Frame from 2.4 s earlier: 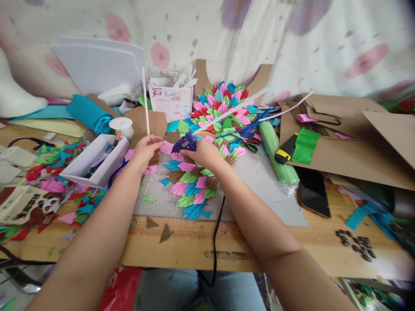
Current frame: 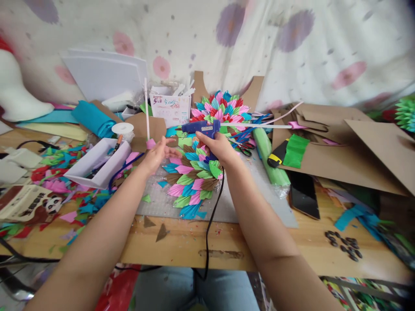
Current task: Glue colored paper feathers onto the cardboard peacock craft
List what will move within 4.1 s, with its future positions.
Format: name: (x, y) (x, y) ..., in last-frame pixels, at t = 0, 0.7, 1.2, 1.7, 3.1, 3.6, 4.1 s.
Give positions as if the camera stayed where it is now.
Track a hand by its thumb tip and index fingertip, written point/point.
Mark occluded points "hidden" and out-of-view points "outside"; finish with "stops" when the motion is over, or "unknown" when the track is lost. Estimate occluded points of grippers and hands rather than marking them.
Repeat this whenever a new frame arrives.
blue hot glue gun: (202, 128) (250, 137) (260, 140) (259, 141) (261, 139) stops
right hand: (197, 132)/(201, 143) (240, 139)/(238, 150) (252, 141)/(246, 151) (250, 141)/(245, 152) (253, 140)/(247, 150) stops

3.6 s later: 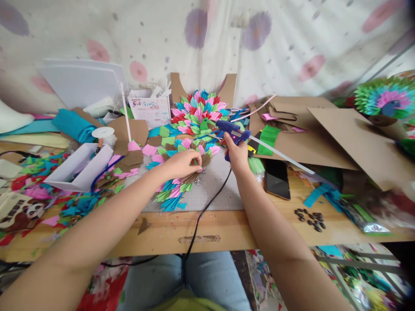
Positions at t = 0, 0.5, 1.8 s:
cardboard peacock with pink, green, blue and brown feathers: (182, 172) (182, 172) (163, 183)
left hand: (201, 168)/(199, 167) (193, 162)/(192, 158) (189, 169)/(197, 165)

